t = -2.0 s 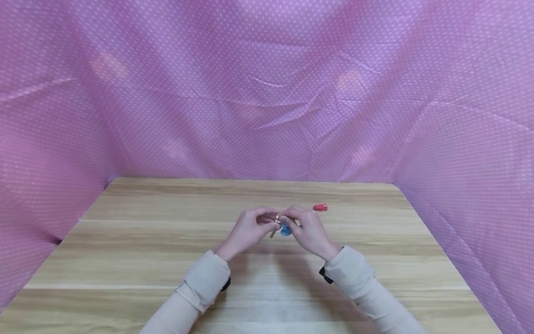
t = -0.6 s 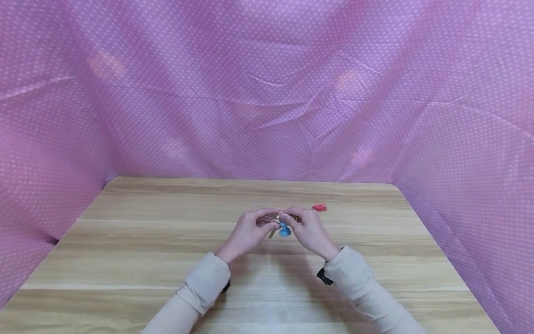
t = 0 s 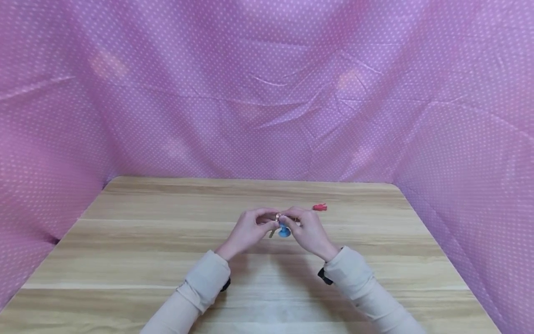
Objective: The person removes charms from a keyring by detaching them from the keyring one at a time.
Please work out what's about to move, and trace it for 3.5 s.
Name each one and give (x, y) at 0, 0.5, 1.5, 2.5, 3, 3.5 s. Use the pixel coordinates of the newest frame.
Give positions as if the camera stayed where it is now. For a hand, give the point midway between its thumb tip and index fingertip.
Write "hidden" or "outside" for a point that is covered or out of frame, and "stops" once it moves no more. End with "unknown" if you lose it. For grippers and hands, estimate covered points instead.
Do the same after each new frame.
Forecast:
metal keyring with key: (275, 224) (276, 223) (274, 224) (272, 217) (264, 208) (261, 215)
blue charm: (285, 231) (284, 230) (286, 234) (284, 228) (297, 221) (309, 223)
left hand: (276, 218) (276, 216) (274, 220) (265, 207) (261, 199) (258, 206)
right hand: (275, 218) (276, 215) (274, 223) (278, 219) (296, 214) (309, 217)

